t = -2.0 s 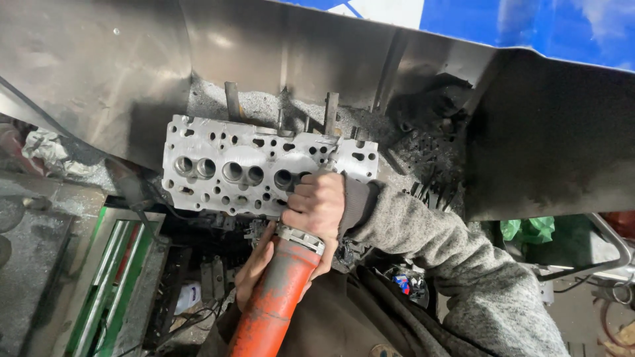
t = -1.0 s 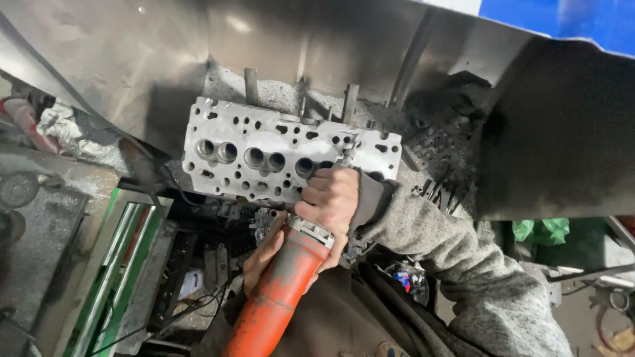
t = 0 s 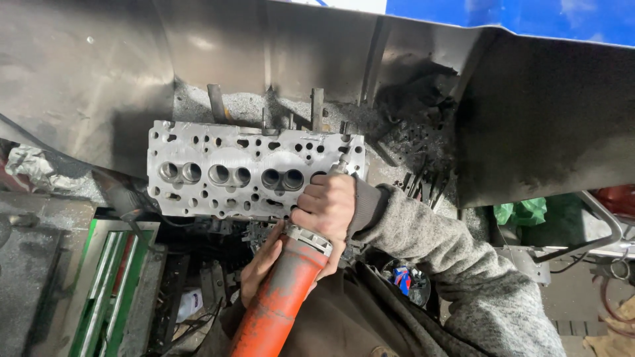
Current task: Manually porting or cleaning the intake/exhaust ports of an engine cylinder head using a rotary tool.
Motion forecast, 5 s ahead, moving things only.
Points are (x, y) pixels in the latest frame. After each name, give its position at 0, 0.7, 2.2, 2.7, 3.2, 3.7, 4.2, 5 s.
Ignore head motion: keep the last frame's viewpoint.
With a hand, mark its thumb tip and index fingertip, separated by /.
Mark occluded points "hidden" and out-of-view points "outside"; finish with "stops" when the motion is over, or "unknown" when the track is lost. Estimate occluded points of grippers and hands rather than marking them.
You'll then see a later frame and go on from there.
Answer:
left hand: (271, 241)/(302, 232) (289, 250)/(286, 224) (313, 290)/(275, 245) (310, 286)/(272, 237) stops
right hand: (322, 280)/(310, 214) (319, 274)/(315, 212) (314, 283)/(311, 217) (311, 281)/(303, 214) (312, 285)/(308, 215) (314, 280)/(307, 212) (319, 279)/(312, 211) (310, 274)/(311, 214)

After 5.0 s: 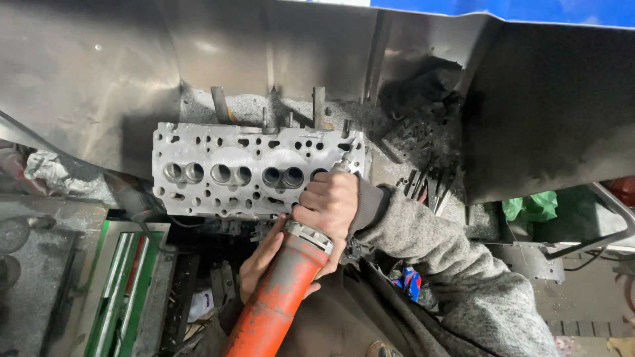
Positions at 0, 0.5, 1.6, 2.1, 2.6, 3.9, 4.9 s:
orange electric die grinder: (292, 270) (293, 274) (281, 287) (276, 286) (271, 284) (278, 272) (262, 251)
left hand: (320, 283)/(280, 234) (318, 286)/(278, 239) (303, 309)/(254, 264) (305, 306)/(261, 259) (285, 308)/(242, 261) (314, 289)/(268, 240) (298, 270)/(262, 210)
right hand: (316, 272)/(315, 213) (315, 275)/(310, 215) (297, 305)/(296, 235) (302, 308)/(292, 232) (297, 302)/(284, 230) (305, 275)/(289, 215) (292, 262)/(279, 198)

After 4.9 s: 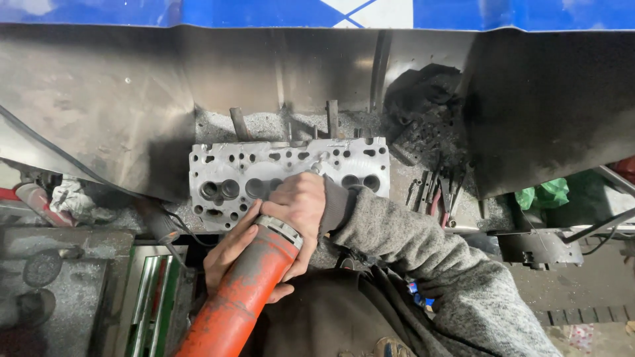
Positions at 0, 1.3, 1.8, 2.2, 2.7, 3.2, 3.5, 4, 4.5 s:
orange electric die grinder: (258, 266) (251, 265) (222, 239) (229, 244) (254, 270) (259, 276) (241, 258) (223, 234) (232, 257)
left hand: (295, 283)/(254, 226) (311, 207)/(258, 195) (233, 196)/(227, 237) (241, 240)/(246, 200) (294, 293)/(242, 255) (305, 283)/(254, 246) (277, 278)/(236, 250) (239, 242)/(246, 186) (266, 284)/(229, 234)
right hand: (288, 276)/(273, 213) (286, 276)/(253, 213) (271, 259)/(251, 193) (269, 262)/(249, 194) (284, 276)/(259, 217) (297, 280)/(255, 222) (275, 268)/(253, 202) (271, 256)/(263, 192) (268, 266)/(261, 203)

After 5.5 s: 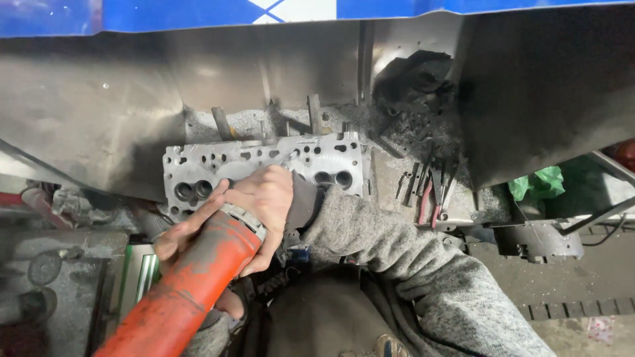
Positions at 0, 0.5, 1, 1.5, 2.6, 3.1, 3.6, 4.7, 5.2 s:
orange electric die grinder: (210, 256) (199, 233) (204, 234) (206, 244) (186, 219) (218, 204) (210, 255) (280, 272) (282, 281)
left hand: (219, 312)/(194, 231) (224, 241)/(221, 190) (154, 319)/(163, 224) (179, 292)/(170, 221) (189, 209)/(197, 183) (165, 251)/(188, 232) (162, 295)/(208, 280) outside/(301, 336) outside/(307, 343)
right hand: (280, 270)/(257, 207) (273, 243)/(268, 185) (240, 250)/(247, 188) (233, 251)/(239, 191) (224, 204)/(246, 162) (277, 175)/(286, 181) (257, 187)/(265, 183) (290, 237)/(279, 219) (299, 237)/(268, 227)

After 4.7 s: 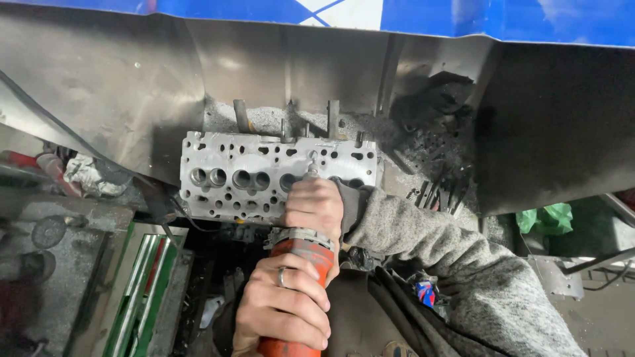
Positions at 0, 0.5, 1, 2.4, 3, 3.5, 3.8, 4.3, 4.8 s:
orange electric die grinder: (298, 274) (300, 282) (294, 269) (240, 234) (247, 231) (269, 248) (287, 262) (275, 272) (274, 270)
left hand: outside/(319, 340) outside/(326, 348) (253, 349)/(306, 333) (173, 258)/(227, 276) (176, 240)/(249, 260) (217, 280)/(270, 284) (235, 311)/(285, 308) (244, 354)/(283, 343) (222, 346)/(282, 335)
right hand: (305, 239)/(296, 220) (313, 240)/(285, 226) (304, 235)/(293, 217) (270, 243)/(273, 185) (285, 237)/(285, 179) (300, 250)/(295, 194) (313, 264)/(296, 206) (292, 263)/(283, 220) (285, 247)/(278, 218)

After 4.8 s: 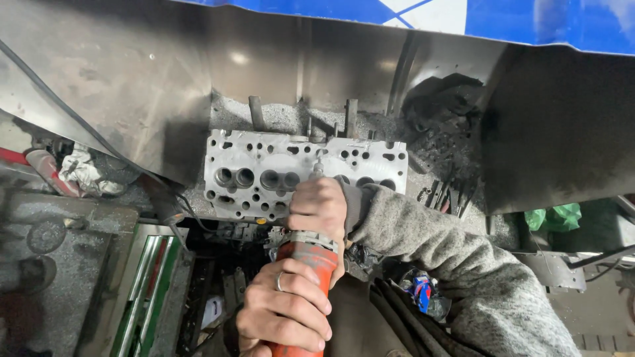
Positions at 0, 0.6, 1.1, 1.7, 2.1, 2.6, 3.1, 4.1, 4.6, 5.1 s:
orange electric die grinder: (303, 276) (304, 277) (304, 279) (288, 267) (276, 255) (278, 253) (295, 265) (318, 282) (294, 269) (276, 262)
left hand: (266, 354)/(317, 342) outside/(318, 339) outside/(318, 342) (235, 337)/(291, 327) (211, 318)/(269, 315) (200, 320)/(275, 315) (231, 340)/(297, 326) outside/(334, 348) (245, 343)/(299, 329) (216, 327)/(274, 322)
right hand: (307, 251)/(299, 223) (307, 246)/(297, 220) (308, 248)/(296, 223) (300, 246)/(290, 211) (290, 233)/(282, 204) (296, 265)/(279, 199) (312, 276)/(289, 216) (337, 286)/(311, 227) (313, 277)/(300, 217) (294, 260)/(283, 208)

